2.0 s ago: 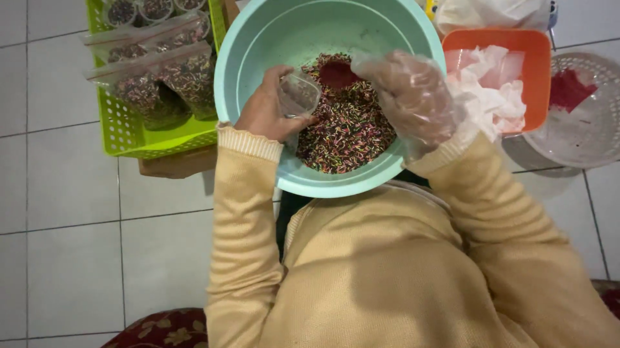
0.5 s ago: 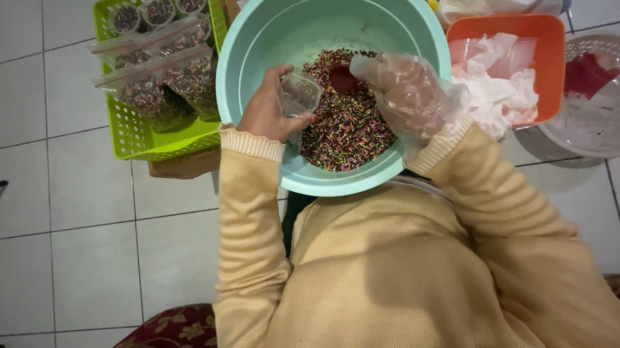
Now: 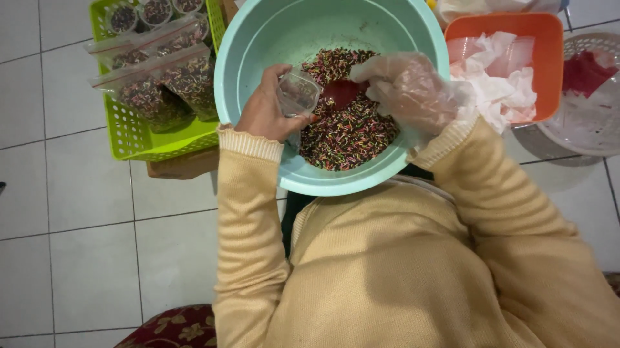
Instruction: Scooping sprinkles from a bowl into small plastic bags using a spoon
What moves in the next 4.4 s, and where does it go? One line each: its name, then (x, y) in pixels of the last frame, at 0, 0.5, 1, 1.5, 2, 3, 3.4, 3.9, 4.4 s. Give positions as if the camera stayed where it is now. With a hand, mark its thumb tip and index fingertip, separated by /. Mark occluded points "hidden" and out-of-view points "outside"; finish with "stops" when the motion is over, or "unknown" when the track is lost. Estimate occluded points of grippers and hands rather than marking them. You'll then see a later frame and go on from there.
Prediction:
dark red plastic spoon: (348, 92) (321, 64) (346, 89) (351, 82) (330, 68) (340, 84) (321, 71) (327, 105) (338, 90)
right hand: (377, 81)/(352, 77) (391, 61)/(365, 67) (402, 90)/(358, 75) (398, 74)/(367, 65) (387, 70)/(355, 68) (378, 73)/(359, 72) (372, 70)/(344, 70) (360, 97)/(336, 101) (390, 79)/(359, 76)

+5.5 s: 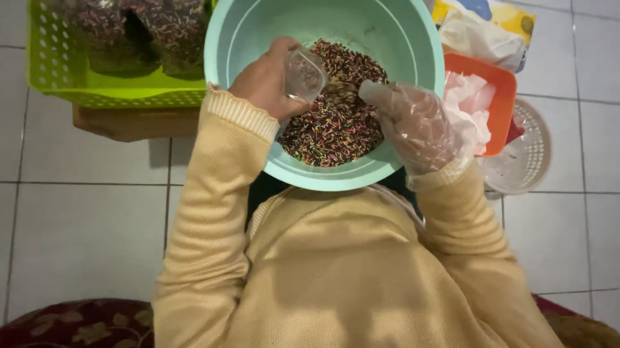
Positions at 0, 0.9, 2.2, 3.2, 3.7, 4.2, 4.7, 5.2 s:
dark red plastic spoon: (347, 94) (377, 84) (379, 72) (354, 89) (362, 53) (355, 91) (371, 67) (356, 64)
right hand: (389, 98)/(378, 89) (445, 87)/(397, 77) (433, 78)/(398, 63) (389, 88)/(367, 78) (417, 85)/(398, 55) (395, 89)/(373, 85) (415, 69)/(400, 67) (402, 66)/(379, 61)

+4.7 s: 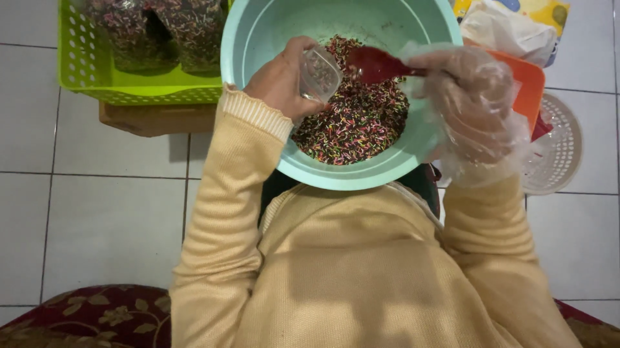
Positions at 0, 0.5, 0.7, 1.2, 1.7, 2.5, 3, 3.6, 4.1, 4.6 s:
dark red plastic spoon: (383, 66) (368, 62) (355, 82) (372, 71) (373, 63) (370, 83) (372, 48) (392, 64) (390, 70) (380, 50)
right hand: (428, 67)/(412, 66) (415, 64)/(391, 59) (388, 82)/(369, 76) (425, 69)/(399, 64) (422, 69)/(398, 63) (416, 81)/(393, 70) (419, 62)/(399, 50) (446, 67)/(423, 60) (457, 72)/(410, 60) (430, 68)/(402, 50)

